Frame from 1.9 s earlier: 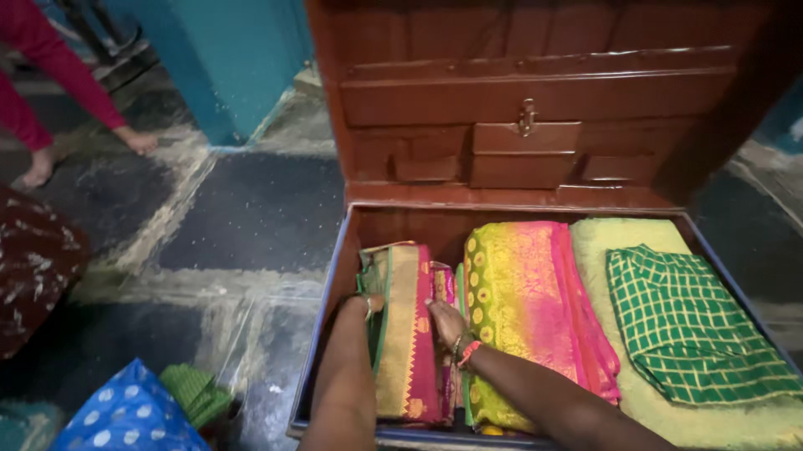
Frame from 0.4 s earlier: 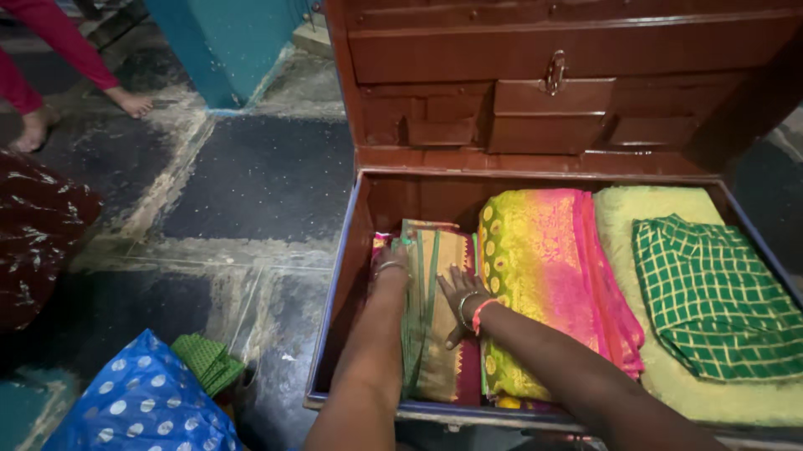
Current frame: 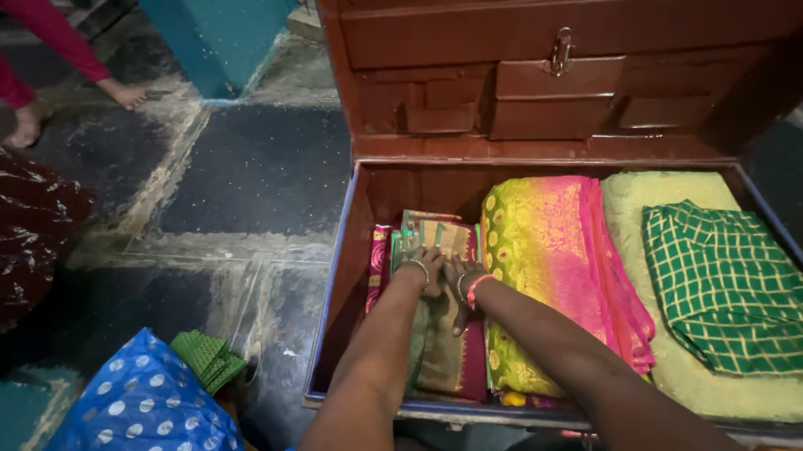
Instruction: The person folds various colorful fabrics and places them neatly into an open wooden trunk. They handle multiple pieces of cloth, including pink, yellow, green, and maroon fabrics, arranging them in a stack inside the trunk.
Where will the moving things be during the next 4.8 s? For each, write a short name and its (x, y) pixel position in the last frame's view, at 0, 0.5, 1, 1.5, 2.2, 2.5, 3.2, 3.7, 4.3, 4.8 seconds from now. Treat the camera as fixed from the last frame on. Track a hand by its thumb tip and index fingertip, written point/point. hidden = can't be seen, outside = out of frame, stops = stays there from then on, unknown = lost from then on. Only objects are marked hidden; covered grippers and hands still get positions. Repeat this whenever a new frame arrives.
folded green saree with tan-gold and magenta border: (439, 313) (435, 312) (437, 309) (440, 308) (438, 300) (439, 297) (439, 296) (438, 290) (439, 300) (439, 302)
left hand: (443, 300)/(443, 253) (423, 318)/(436, 250) (421, 315)/(434, 249) (428, 305)/(439, 255) (429, 315)/(439, 253) (430, 313)/(439, 252) (426, 311)/(438, 257) (440, 317)/(450, 279) (434, 303)/(443, 290) (432, 299)/(443, 286)
right hand: (461, 336)/(445, 261) (455, 302)/(438, 235) (455, 301)/(435, 232) (468, 313)/(444, 255) (460, 358)/(438, 294) (467, 376)/(441, 294) (466, 367)/(442, 298) (462, 346)/(446, 313) (457, 337)/(445, 319) (455, 321)/(457, 308)

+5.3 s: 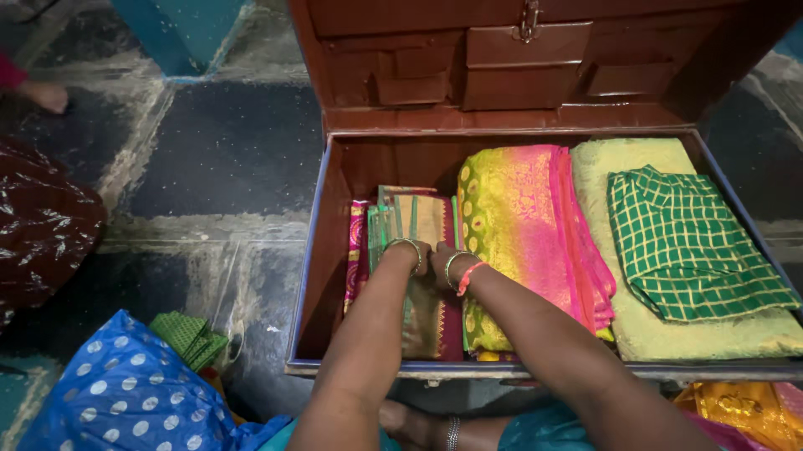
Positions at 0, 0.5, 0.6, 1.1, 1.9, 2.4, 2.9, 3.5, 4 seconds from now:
left hand: (416, 271)/(427, 263) (416, 272)/(428, 259) (414, 271)/(426, 258) (424, 278)/(422, 231) (421, 289)/(426, 246) (419, 286)/(423, 264) (419, 284)/(426, 269) (424, 284)/(425, 271) (437, 310)/(439, 293)
right hand: (439, 291)/(433, 267) (435, 297)/(431, 266) (432, 294)/(431, 263) (437, 279)/(426, 219) (438, 267)/(417, 210) (438, 253)/(415, 205) (439, 252)/(415, 206) (463, 318)/(444, 292) (442, 302)/(451, 293)

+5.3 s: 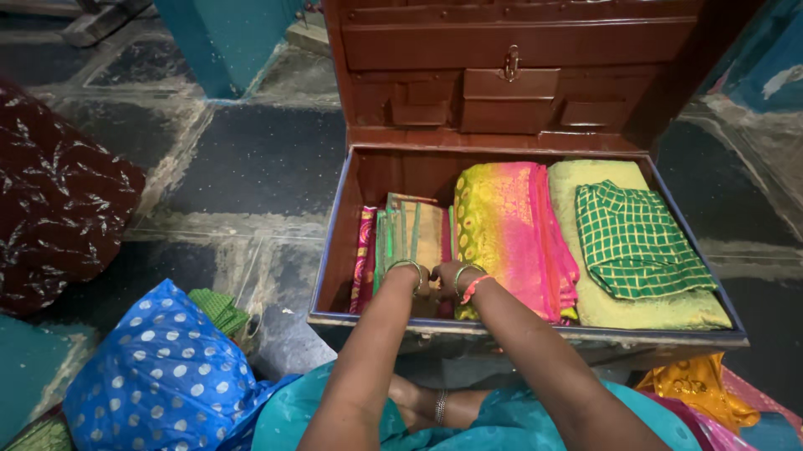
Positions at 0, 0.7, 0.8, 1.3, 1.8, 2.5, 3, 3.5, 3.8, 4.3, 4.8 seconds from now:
left hand: (424, 300)/(428, 288) (427, 298)/(431, 287) (428, 298)/(432, 286) (431, 286)/(425, 279) (429, 274)/(430, 264) (424, 257)/(427, 225) (423, 247)/(425, 231) (425, 251)/(423, 240) (423, 251)/(422, 240) stops
right hand: (435, 299)/(433, 277) (435, 299)/(436, 280) (436, 300)/(436, 281) (437, 291)/(434, 279) (431, 282)/(434, 271) (432, 261)/(429, 230) (436, 258)/(428, 235) (434, 258)/(428, 243) stops

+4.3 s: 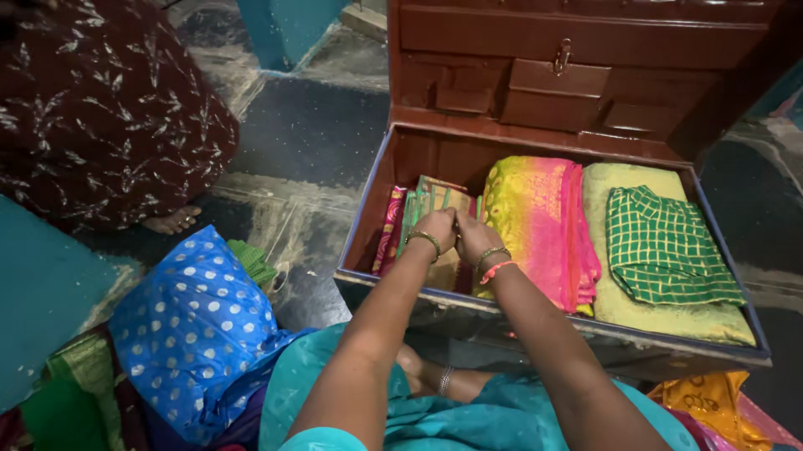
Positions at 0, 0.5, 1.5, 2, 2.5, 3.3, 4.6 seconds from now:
maroon saree with gold motifs: hidden hidden outside outside outside outside (61, 424)
small plain green cloth: (55, 413) (55, 413) (55, 413) (55, 413) (55, 413) (55, 413) (104, 408)
folded green saree with shiny gold border: (90, 376) (90, 376) (90, 376) (90, 376) (90, 376) (90, 376) (114, 411)
left hand: (449, 227)/(450, 219) (448, 225)/(451, 219) (449, 225)/(452, 217) (383, 220)/(385, 217) (273, 274)/(275, 257) outside outside/(89, 445)
right hand: (458, 236)/(454, 218) (458, 235)/(455, 221) (458, 233)/(455, 220) (435, 219)/(432, 212) (287, 291)/(277, 269) (166, 416)/(150, 400) (147, 449)/(164, 398)

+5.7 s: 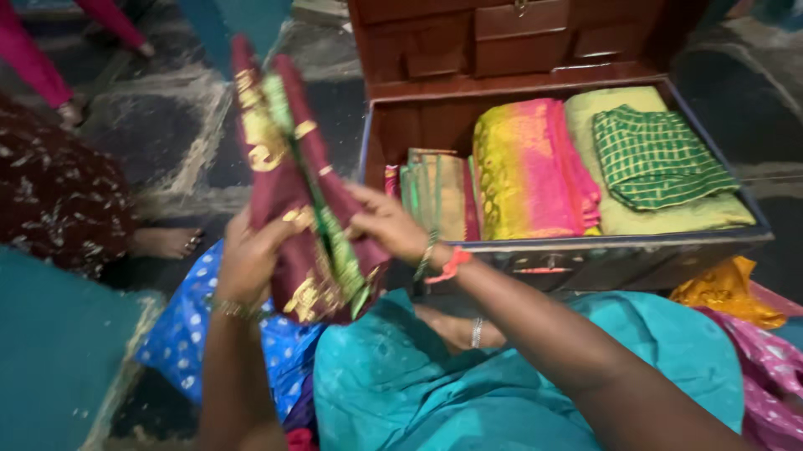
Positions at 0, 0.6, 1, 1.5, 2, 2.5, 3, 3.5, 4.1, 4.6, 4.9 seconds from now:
maroon saree with gold motifs: (299, 207) (494, 139) (478, 161) (448, 187) (437, 181) (441, 181) (437, 185) (432, 179) (420, 180) (415, 181) (414, 179)
small plain green cloth: (309, 175) (491, 121) (485, 162) (463, 190) (459, 188) (459, 192) (455, 197) (454, 172) (428, 166) stops
folded green saree with shiny gold border: (334, 232) (491, 178) (489, 199) (471, 217) (470, 219) (471, 213) stops
left hand: (296, 223)/(298, 196) (476, 141)/(477, 125) (468, 170)/(467, 150) (441, 181)/(438, 163) (429, 181)/(422, 168) (432, 183)/(417, 165) (434, 181)/(433, 182) (465, 193)/(436, 185) (423, 172)/(411, 173) stops
right hand: (352, 222)/(332, 189) (515, 170)/(508, 138) (506, 206)/(505, 177) (486, 225)/(496, 222) (486, 214)/(487, 184) (472, 208)/(475, 183) (456, 206)/(471, 193) (452, 179)/(455, 178) (453, 213)/(450, 199) (446, 237)/(443, 216) (456, 246)/(457, 216)

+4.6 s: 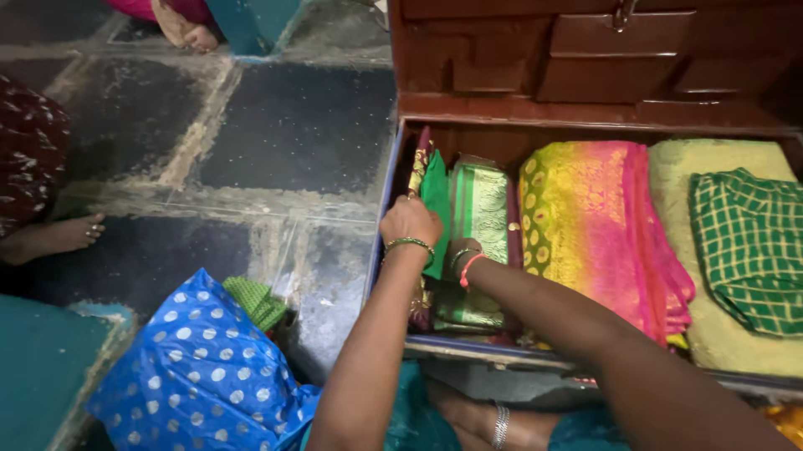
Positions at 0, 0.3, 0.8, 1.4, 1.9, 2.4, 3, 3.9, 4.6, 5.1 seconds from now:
maroon saree with gold motifs: (417, 232) (415, 229) (415, 232) (456, 261) (477, 258) (466, 256) stops
small plain green cloth: (435, 210) (434, 208) (435, 206) (436, 217) (446, 226) (489, 254) (460, 249) (457, 246) hidden hidden
folded green saree with shiny gold border: (477, 241) (478, 243) (482, 242) (503, 239) (536, 226) (539, 226) (536, 227) (488, 230) (466, 240) (460, 241)
left hand: (429, 212)/(413, 209) (429, 212)/(414, 210) (430, 212)/(416, 209) (431, 213)/(418, 213) (440, 216)/(423, 210) (479, 233)/(476, 231) (450, 253)/(427, 227) (445, 203)/(448, 231) (448, 248)/(427, 238) (440, 253)/(402, 231)
right hand: (453, 283)/(451, 254) (463, 293)/(467, 252) (460, 287)/(463, 268) (480, 241)/(488, 235) (525, 234)/(515, 213) (532, 232)/(525, 212) (535, 223)/(526, 191) (468, 237)/(480, 176) (502, 227)/(500, 196) (482, 228)/(516, 213)

